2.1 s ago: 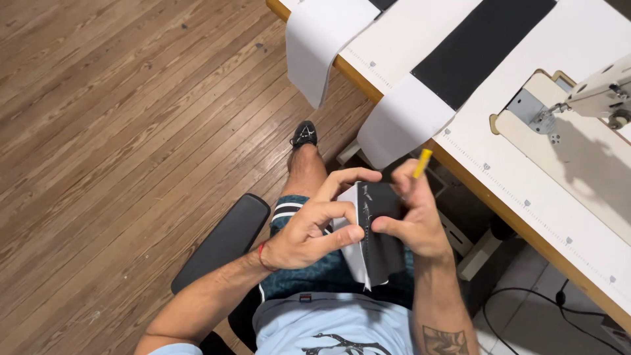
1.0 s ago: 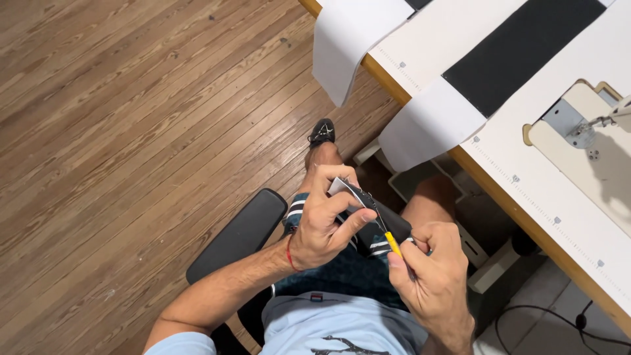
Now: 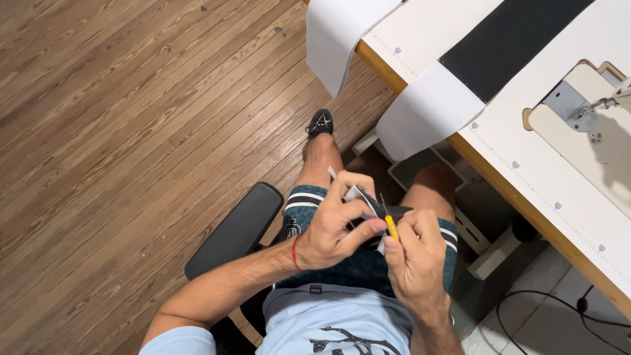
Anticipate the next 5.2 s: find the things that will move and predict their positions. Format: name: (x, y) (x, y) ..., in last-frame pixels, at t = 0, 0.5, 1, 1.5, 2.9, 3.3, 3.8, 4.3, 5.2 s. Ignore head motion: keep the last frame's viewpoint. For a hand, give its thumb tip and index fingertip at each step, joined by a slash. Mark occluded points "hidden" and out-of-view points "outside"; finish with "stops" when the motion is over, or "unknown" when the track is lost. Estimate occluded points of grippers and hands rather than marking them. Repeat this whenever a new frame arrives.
yellow-handled seam ripper: (391, 227) (406, 185) (451, 183) (434, 149) (388, 232) (398, 214) (405, 162) (455, 171) (449, 139)
black and white fabric strip: (373, 205) (377, 223) (393, 229) (389, 222) (362, 183) (369, 188) (379, 206) (395, 218) (366, 187)
left hand: (381, 220)/(374, 215) (389, 244)/(366, 240) (386, 239)/(367, 237) (385, 235)/(377, 235) (370, 203)/(368, 203) (378, 209)/(372, 209) (383, 222)/(374, 223) (380, 225)/(373, 233) (378, 210)/(368, 213)
right hand: (392, 241)/(396, 242) (380, 255)/(398, 206) (393, 226)/(431, 208) (387, 214)/(421, 177) (388, 240)/(405, 267) (402, 226)/(400, 241) (405, 223)/(392, 182) (402, 225)/(434, 198) (429, 160)/(411, 155)

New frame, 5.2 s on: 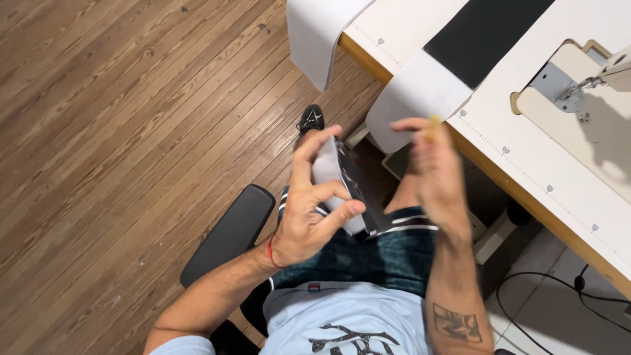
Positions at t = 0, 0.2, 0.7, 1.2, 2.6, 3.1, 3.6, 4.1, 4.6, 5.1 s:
yellow-handled seam ripper: (433, 129) (412, 219) (391, 239) (389, 238) (434, 216) (432, 246) (442, 258) (432, 194) (396, 238) (396, 239)
black and white fabric strip: (351, 183) (352, 188) (354, 190) (354, 189) (358, 183) (373, 184) (367, 190) (352, 199) (356, 195) (358, 197)
left hand: (364, 206)/(355, 210) (362, 207)/(351, 210) (372, 220)/(356, 218) (372, 219)/(358, 216) (355, 186)/(344, 202) (376, 202)/(355, 195) (374, 215)/(372, 239) (370, 211)/(364, 240) (367, 214)/(365, 229) (373, 218)/(358, 224)
right hand: (413, 152)/(397, 147) (424, 219)/(417, 242) (394, 246)/(402, 267) (391, 244)/(399, 265) (381, 222)/(410, 207) (382, 206)/(406, 241) (373, 222)/(414, 246) (359, 222)/(387, 215) (398, 244)/(420, 272) (399, 244)/(427, 273)

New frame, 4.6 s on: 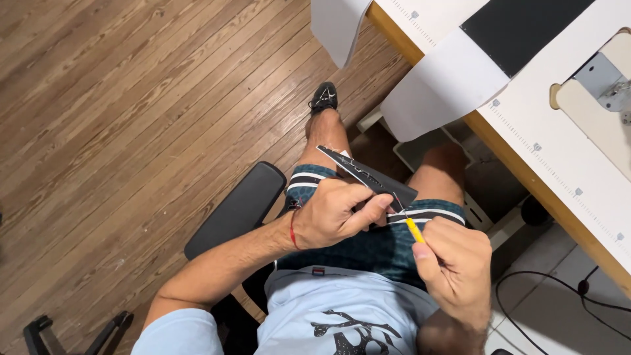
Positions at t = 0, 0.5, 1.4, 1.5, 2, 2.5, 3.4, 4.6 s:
yellow-handled seam ripper: (415, 231) (415, 231) (407, 216) (408, 215) (460, 220) (440, 242) (458, 191) (410, 215)
black and white fabric strip: (375, 181) (376, 184) (377, 182) (381, 182) (377, 176) (377, 174) (361, 172) (370, 177)
left hand: (386, 203)/(381, 218) (391, 207)/(374, 212) (391, 207)/(370, 214) (392, 210)/(374, 213) (390, 203)/(380, 226) (384, 199)/(355, 221) (383, 190)/(381, 211) (388, 198)/(389, 214)
right hand: (418, 237)/(437, 268) (418, 237)/(444, 269) (417, 224)/(412, 247) (417, 221)/(411, 246) (407, 201)/(440, 228) (409, 191)/(428, 232) (412, 203)/(427, 204) (421, 220)/(413, 245)

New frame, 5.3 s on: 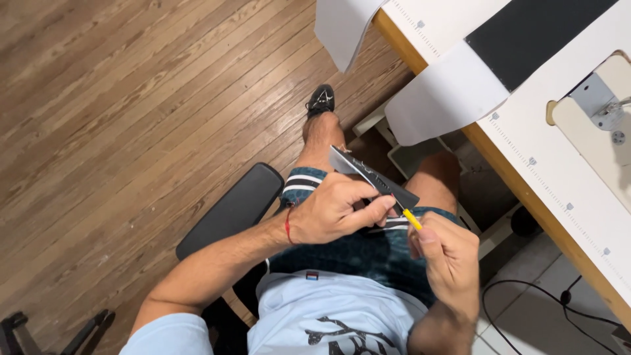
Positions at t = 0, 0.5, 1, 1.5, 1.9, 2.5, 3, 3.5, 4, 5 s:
yellow-handled seam ripper: (412, 220) (461, 210) (520, 181) (496, 201) (503, 222) (489, 199) (483, 200) (434, 252) (416, 248) (407, 227)
black and white fabric strip: (377, 179) (369, 176) (418, 229) (395, 230) (402, 215) (395, 212) (391, 238) (395, 231) (389, 229) (380, 225)
left hand: (391, 202)/(386, 216) (385, 193)/(381, 225) (408, 318)/(405, 295) (412, 214)/(396, 191) (405, 194)/(389, 189) (411, 212)/(380, 202) (412, 234)/(397, 229) (399, 226)/(401, 212) (395, 228)/(402, 215) (395, 217)/(401, 205)
right hand: (425, 224)/(415, 256) (400, 229)/(431, 206) (445, 220)/(492, 204) (417, 220)/(470, 213) (423, 205)/(472, 228) (417, 198)/(458, 209) (407, 211)/(452, 212) (439, 262)/(425, 268) (426, 252)/(430, 281) (420, 233)/(413, 262)

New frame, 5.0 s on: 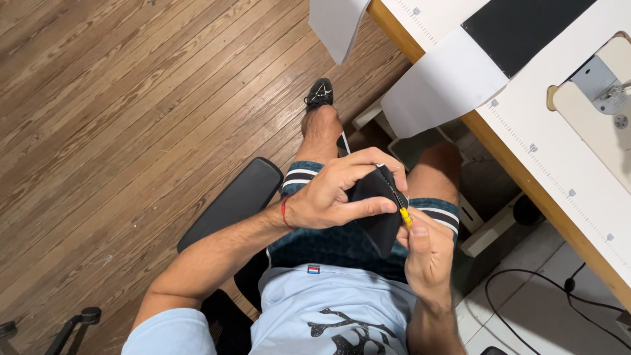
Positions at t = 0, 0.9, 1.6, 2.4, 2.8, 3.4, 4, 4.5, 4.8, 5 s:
yellow-handled seam ripper: (406, 217) (471, 204) (457, 171) (415, 238) (409, 238) (401, 219) (474, 198) (479, 180) (480, 172) (490, 176)
black and white fabric strip: (379, 215) (381, 209) (383, 230) (389, 226) (385, 231) (373, 229) (384, 233) (389, 226) (399, 206) (399, 185)
left hand: (393, 206)/(398, 194) (388, 204)/(398, 190) (402, 219)/(391, 222) (393, 212)/(402, 210) (391, 220)/(405, 216) (390, 214)/(404, 210) (404, 215)/(386, 214) (401, 202)/(388, 205) (392, 182)/(394, 194) (388, 176)/(395, 175)
right hand: (420, 222)/(413, 252) (445, 211)/(434, 218) (402, 204)/(439, 198) (420, 245)/(439, 274) (416, 249)/(435, 273) (407, 232)/(413, 254) (428, 207)/(441, 212) (410, 193)/(443, 196) (446, 189)/(449, 190) (450, 221)/(458, 194)

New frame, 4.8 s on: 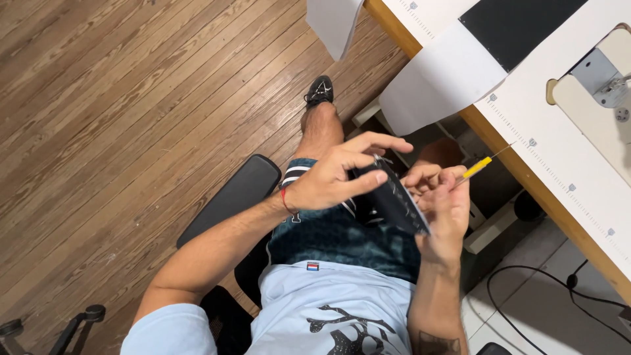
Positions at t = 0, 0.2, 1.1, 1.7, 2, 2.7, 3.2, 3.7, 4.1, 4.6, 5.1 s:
yellow-handled seam ripper: (477, 168) (486, 171) (509, 176) (471, 161) (442, 156) (471, 162) (490, 166) (487, 182) (490, 185) (462, 165) (400, 224)
black and white fabric strip: (394, 201) (395, 181) (404, 178) (381, 160) (346, 135) (314, 107) (382, 233) (368, 212) (365, 212) (362, 221) (361, 224)
left hand: (387, 177)/(390, 189) (384, 172)/(390, 171) (388, 180)/(395, 177) (345, 134)/(359, 124) (283, 78)/(299, 62) (210, 34)/(217, 40) (401, 201)/(425, 177) (397, 185)/(405, 172) (399, 188)/(400, 185) (394, 198)/(390, 200) (384, 203)/(382, 200)
right hand: (443, 184)/(446, 185) (445, 216)/(455, 189) (427, 179)/(474, 189) (418, 175)/(445, 177) (399, 183)/(431, 175) (417, 198)/(449, 189) (422, 218)/(466, 197) (407, 181)/(452, 194) (407, 182)/(451, 196) (395, 190)/(433, 185) (407, 237)/(408, 252)

